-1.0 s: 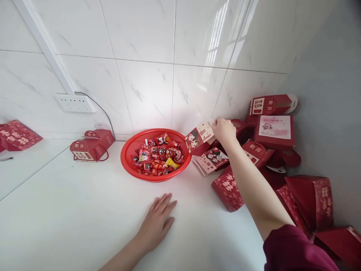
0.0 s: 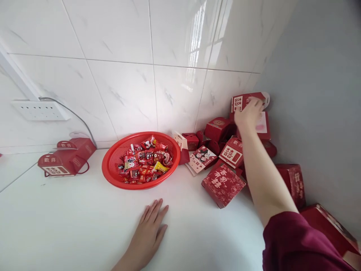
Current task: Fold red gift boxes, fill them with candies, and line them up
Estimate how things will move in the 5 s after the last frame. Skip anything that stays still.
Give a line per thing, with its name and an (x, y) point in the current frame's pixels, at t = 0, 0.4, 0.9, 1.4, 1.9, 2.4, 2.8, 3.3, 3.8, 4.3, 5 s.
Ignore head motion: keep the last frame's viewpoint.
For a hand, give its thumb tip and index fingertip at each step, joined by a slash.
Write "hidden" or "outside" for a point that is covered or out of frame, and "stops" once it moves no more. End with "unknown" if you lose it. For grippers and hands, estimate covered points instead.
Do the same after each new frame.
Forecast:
red gift box with rounded handle flaps: (248, 102) (244, 97) (164, 190) (159, 227) (163, 223) (165, 223) (167, 220) (168, 224) (168, 223) (170, 238) (166, 225)
left hand: (163, 224)/(170, 207) (164, 225)/(170, 207) (157, 225)/(167, 219) (163, 241)/(159, 204) (164, 256)/(161, 199) (168, 248)/(158, 200) (166, 253)/(152, 197) (167, 256)/(159, 202) (166, 252)/(160, 203) outside/(186, 237) (152, 234)/(155, 231)
right hand: (239, 108)/(250, 99) (249, 101)/(248, 98) (198, 180)/(193, 180) (175, 253)/(167, 250) (171, 252)/(167, 240) (171, 254)/(169, 238) (179, 208)/(189, 209) (174, 203)/(169, 198) (168, 203)/(168, 209) (170, 238)/(172, 239) (173, 233)/(177, 233)

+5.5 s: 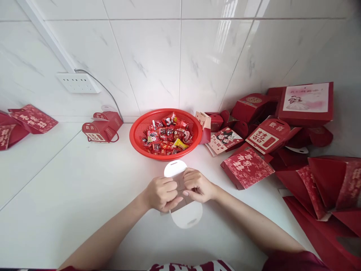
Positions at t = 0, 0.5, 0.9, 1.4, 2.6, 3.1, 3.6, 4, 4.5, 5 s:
red gift box with rounded handle flaps: (181, 194) (181, 191) (181, 193) (182, 191) (182, 195) (178, 180) (182, 181) stops
left hand: (180, 197)/(170, 201) (177, 192)/(169, 196) (180, 201)/(180, 168) (176, 211)/(171, 168) (171, 219)/(175, 175) (172, 199)/(164, 163) (175, 202)/(170, 164) (160, 142)/(160, 143) (162, 145)/(158, 152) (162, 145)/(156, 154)
right hand: (183, 192)/(196, 191) (188, 196)/(198, 194) (185, 219)/(173, 171) (183, 206)/(171, 176) (153, 126)/(152, 125) (183, 125)/(185, 126) (175, 131)/(177, 132) (177, 122)/(176, 119) (169, 115)/(170, 118) (166, 117)/(168, 124)

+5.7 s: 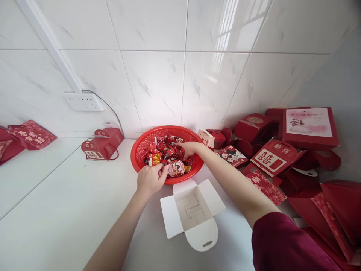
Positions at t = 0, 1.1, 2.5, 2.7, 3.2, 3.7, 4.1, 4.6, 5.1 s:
red gift box with rounded handle flaps: (193, 210) (193, 210) (201, 219) (201, 219) (197, 215) (197, 213) (194, 211) stops
left hand: (167, 167)/(161, 176) (167, 165)/(164, 172) (203, 242)/(193, 187) (202, 243)/(195, 190) (179, 217)/(179, 196) (186, 238)/(195, 232) (177, 227)/(188, 224) stops
right hand: (185, 161)/(174, 144) (180, 156)/(177, 155) (202, 221)/(199, 224) (198, 217)/(194, 217) (194, 187)/(194, 195) (176, 158)/(176, 155) (178, 162)/(180, 160) (171, 162)/(177, 161) (169, 147)/(167, 151)

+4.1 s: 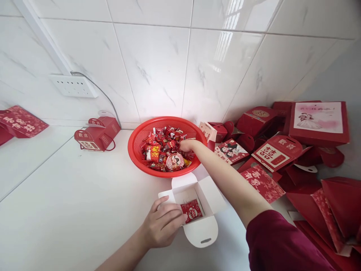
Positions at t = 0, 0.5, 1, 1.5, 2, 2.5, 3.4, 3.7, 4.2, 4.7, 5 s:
red gift box with rounded handle flaps: (192, 205) (194, 206) (194, 205) (194, 204) (194, 204) (194, 204) (195, 208) (197, 211) stops
small red and black candy: hidden hidden hidden hidden hidden hidden (185, 140) (186, 144) (195, 189) (188, 199) (188, 198)
left hand: (175, 220)/(186, 218) (177, 223)/(189, 218) (177, 222)/(189, 218) (178, 222)/(189, 219) (178, 222)/(189, 219) (177, 221)/(189, 219) (180, 249)/(191, 228) (172, 221)/(182, 215) (188, 221)/(191, 191) (191, 235)/(190, 195) (193, 235)/(189, 201)
right hand: (177, 155)/(179, 153) (170, 154)/(175, 154) (168, 139)/(166, 143) (186, 166)/(180, 160) (167, 148)/(162, 147) (178, 166)/(177, 160) (188, 140)/(189, 139) (191, 145)/(191, 143) (201, 184)/(197, 186) (201, 196)/(192, 202) (193, 206)/(188, 208)

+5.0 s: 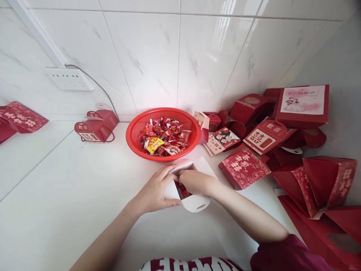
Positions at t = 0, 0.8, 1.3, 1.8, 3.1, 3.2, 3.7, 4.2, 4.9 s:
orange-red wrapped candy: hidden hidden hidden hidden (185, 144) (187, 146) (187, 152) (194, 178) hidden
left hand: (184, 205)/(181, 180) (151, 168)/(149, 153) (152, 169)/(149, 153) (152, 170)/(150, 154) (184, 150)/(184, 148) (186, 150)/(185, 150) (186, 155)/(184, 163) (176, 152)/(178, 155) (166, 163)/(174, 158)
right hand: (185, 185)/(182, 188) (164, 123)/(165, 119) (167, 131)/(168, 131) (164, 132)/(164, 129) (192, 138)/(187, 134) (193, 140)/(189, 137) (189, 147)/(188, 153) (196, 171)/(199, 178) (195, 172)/(192, 178)

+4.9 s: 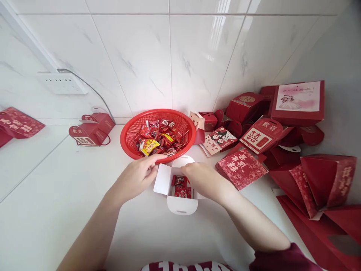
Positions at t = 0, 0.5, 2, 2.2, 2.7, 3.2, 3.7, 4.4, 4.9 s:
red gift box with rounded handle flaps: (183, 187) (182, 188) (185, 191) (184, 193) (182, 196) (167, 205) (165, 202) (137, 199) (87, 176)
left hand: (158, 167)/(167, 160) (161, 195)/(167, 187) (174, 198)/(174, 177) (173, 197)/(168, 175) (171, 197)/(179, 183) (173, 218)/(163, 187) (169, 211)/(162, 185) (146, 200)/(148, 179) (94, 171)/(93, 160)
right hand: (189, 174)/(186, 181) (183, 174)/(183, 179) (192, 197)/(196, 169) (193, 198)/(189, 183) (191, 198)/(185, 191) (181, 226)/(169, 208) (188, 209)/(180, 203) (164, 254)/(152, 238) (181, 220)/(172, 215)

